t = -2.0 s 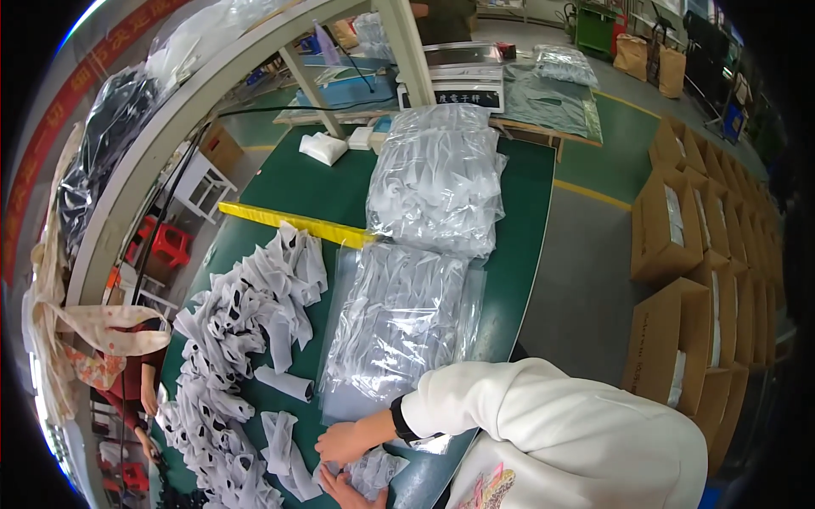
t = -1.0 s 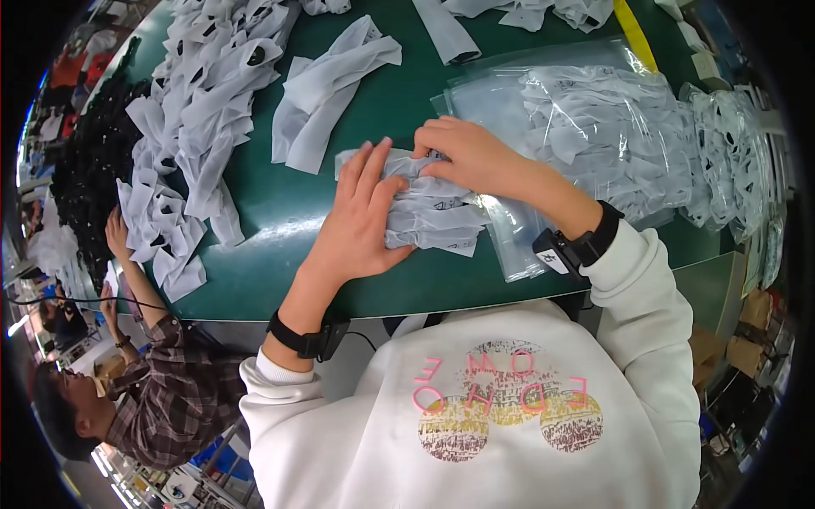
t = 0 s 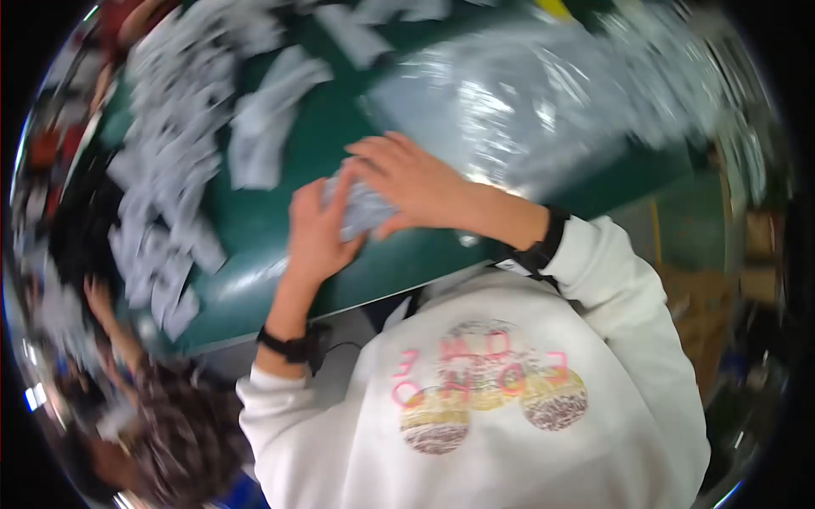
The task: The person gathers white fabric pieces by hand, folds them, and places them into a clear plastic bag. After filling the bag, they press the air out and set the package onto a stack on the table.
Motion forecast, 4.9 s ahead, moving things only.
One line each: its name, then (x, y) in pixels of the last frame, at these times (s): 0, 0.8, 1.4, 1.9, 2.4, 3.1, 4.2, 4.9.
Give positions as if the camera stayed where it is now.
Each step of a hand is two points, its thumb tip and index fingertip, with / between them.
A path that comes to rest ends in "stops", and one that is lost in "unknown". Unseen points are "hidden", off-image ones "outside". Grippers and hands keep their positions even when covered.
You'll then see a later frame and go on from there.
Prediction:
bundle of white fabric pieces: (362, 204) (518, 148) (533, 146) (551, 134) (530, 130) hidden hidden hidden
clear plastic bag filled with white pieces: (528, 108) (559, 104) (554, 117) (551, 115) (542, 115) (530, 121) (579, 73) (546, 82)
left hand: (361, 230)/(350, 173) (487, 174)/(515, 118) (510, 182)/(530, 121) (536, 188)/(573, 163) (525, 188)/(553, 152) (445, 81)/(435, 60) outside outside
right hand: (384, 221)/(350, 166) (573, 165)/(575, 164) (544, 196)/(557, 188) (526, 214)/(537, 206) (505, 222)/(513, 213) (460, 157)/(456, 129) (646, 167)/(623, 175) (524, 143)/(501, 147)

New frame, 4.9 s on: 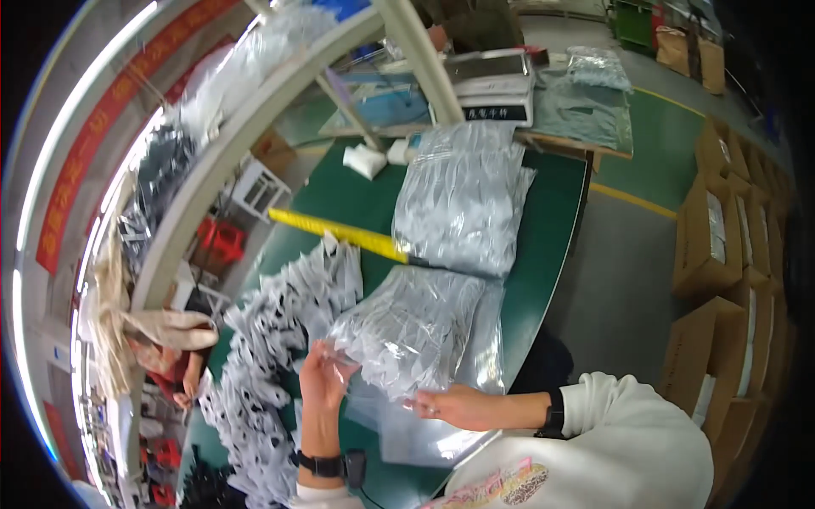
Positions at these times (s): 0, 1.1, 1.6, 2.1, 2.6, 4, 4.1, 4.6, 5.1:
clear plastic bag filled with white pieces: (405, 328) (593, 71) (582, 137) hidden hidden hidden hidden hidden hidden
bundle of white fabric pieces: (309, 442) (309, 442) (309, 442) (309, 442) (309, 442) (312, 436) (322, 442) (367, 459) (369, 458)
clear plastic bag: (439, 414) hidden hidden (438, 375) (429, 405) (406, 397) (397, 404) stops
left hand: (317, 346)/(320, 348) (537, 81)/(545, 86) (563, 162)/(557, 160) (372, 431)/(376, 431) (408, 455)/(412, 448) (327, 438)/(308, 434) (346, 449)/(328, 443) (369, 478)/(353, 472) (369, 476)/(357, 473)
right hand: (415, 386)/(407, 399) (635, 106)/(639, 118) (618, 165)/(622, 177) (438, 398)/(433, 386) (418, 384)/(424, 375) (404, 374)/(406, 366) (370, 370)/(365, 363) (341, 443)/(326, 444) (352, 442)/(339, 443)

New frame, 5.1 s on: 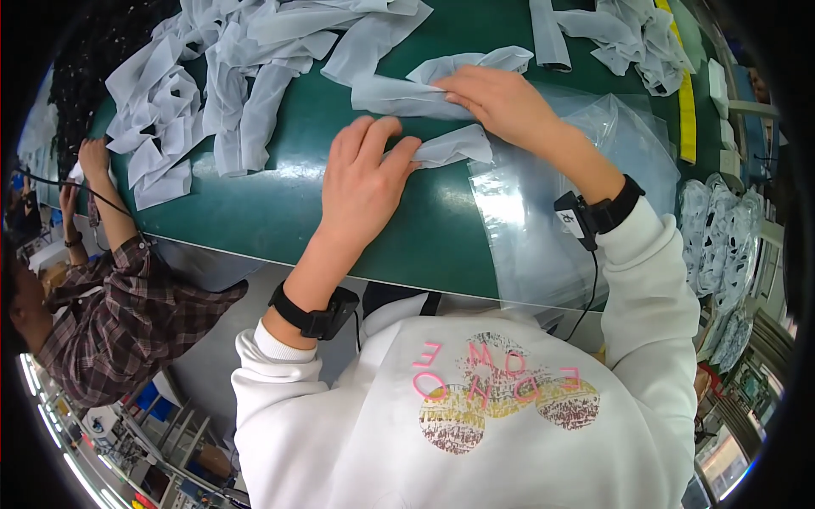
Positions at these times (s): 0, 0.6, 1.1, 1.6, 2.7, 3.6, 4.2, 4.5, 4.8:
bundle of white fabric pieces: (439, 148) (438, 170) (449, 168) (443, 165) (440, 159) stops
left hand: (407, 164)/(409, 145) (405, 178)/(418, 139) (409, 190)/(424, 156) (416, 200)/(430, 170) (400, 189)/(418, 160) unknown
right hand: (449, 106)/(438, 85) (455, 156)/(440, 135) (473, 82)/(458, 60) (399, 39)/(380, 21) (465, 58)/(466, 34) outside (440, 77)/(412, 51) (450, 57)/(434, 36) (440, 96)/(443, 87)

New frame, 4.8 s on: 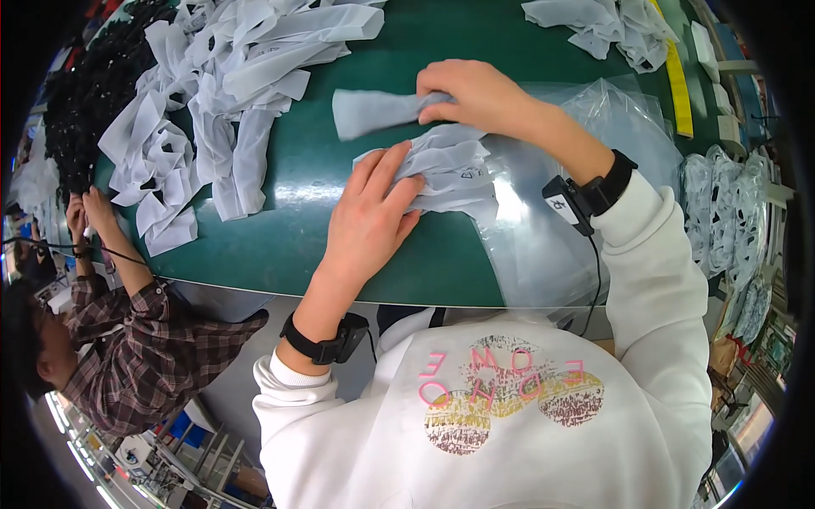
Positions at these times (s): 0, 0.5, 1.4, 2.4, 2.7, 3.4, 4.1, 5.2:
bundle of white fabric pieces: (433, 172) (425, 165) (487, 184) (556, 150) (549, 168) (579, 134) (604, 121) (608, 111)
clear plastic bag: (579, 191) (579, 191) (593, 202) (629, 228) (653, 256) (604, 204) (594, 158) (585, 167)
left hand: (407, 214)/(415, 185) (407, 191)/(418, 129) (463, 230)/(495, 134) (575, 202)/(578, 159) (565, 194)/(555, 172) (580, 175)/(596, 116) (589, 144)/(627, 111) (585, 152)/(605, 120)
right hand: (423, 112)/(426, 101) (445, 204)/(432, 128) (545, 172)/(548, 164) (594, 204)/(600, 186) (634, 202)/(645, 186) (548, 276)/(573, 247) (605, 214)/(616, 195) (601, 164)/(608, 159)

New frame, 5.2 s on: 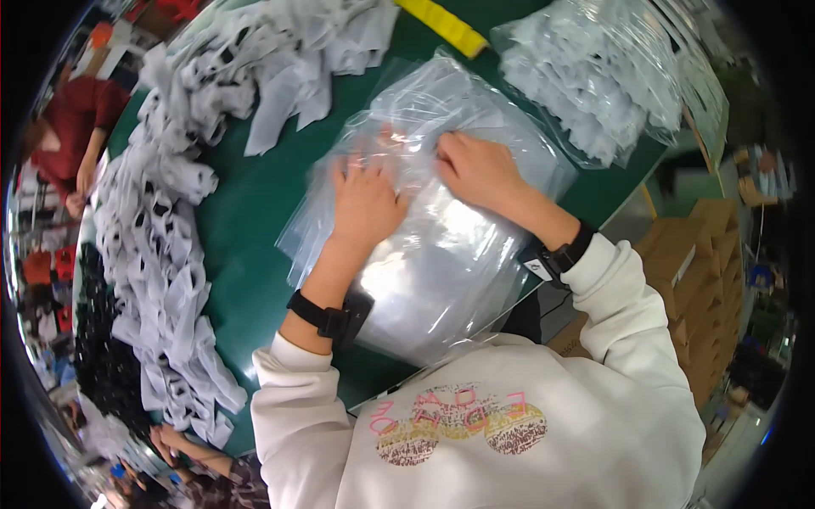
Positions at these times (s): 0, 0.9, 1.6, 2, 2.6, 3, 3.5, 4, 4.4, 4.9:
bundle of white fabric pieces: (414, 112) hidden (434, 100) stops
left hand: (412, 181)/(402, 137) (262, 304)/(236, 299) (242, 304)/(215, 295) (243, 307)/(215, 296) (247, 309)/(215, 298) (245, 300)/(210, 295) (250, 293)/(214, 287) (238, 290)/(214, 286) (241, 290)/(214, 283) (263, 332)/(225, 336)
right hand: (444, 166)/(447, 154) (264, 297)/(253, 267) (270, 301)/(267, 280) (267, 300)/(267, 286) (266, 293)/(268, 282) (266, 293)/(266, 282) (270, 295)/(271, 285) (274, 298)/(275, 287) (279, 297)/(275, 282) (288, 329)/(279, 309)

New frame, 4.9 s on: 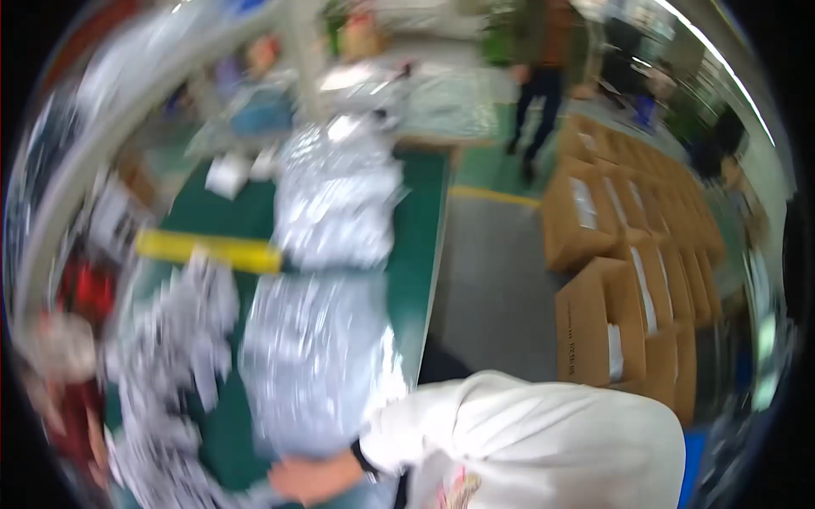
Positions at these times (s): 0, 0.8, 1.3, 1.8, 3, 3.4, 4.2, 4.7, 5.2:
clear plastic bag: (316, 359) (316, 359) (316, 359) (316, 359) (316, 359) (316, 359) (316, 359) (316, 359) (344, 371)
bundle of white fabric pieces: hidden (280, 485) (283, 483) (291, 480) (302, 502) (307, 506) (302, 492) (294, 490) (307, 464)
left hand: outside (290, 489)/(277, 493) (306, 492)/(275, 494) (312, 487)/(287, 491) outside outside/(299, 508) (320, 501)/(278, 491) (325, 501)/(278, 485) (323, 486)/(282, 465)
right hand: (298, 498)/(283, 485) (302, 486)/(294, 478) (301, 471)/(283, 478) (231, 470)/(222, 480) (249, 494)/(244, 492) (256, 508)/outside (274, 487)/(275, 484) (315, 488)/(267, 477) (318, 386)/(311, 341)

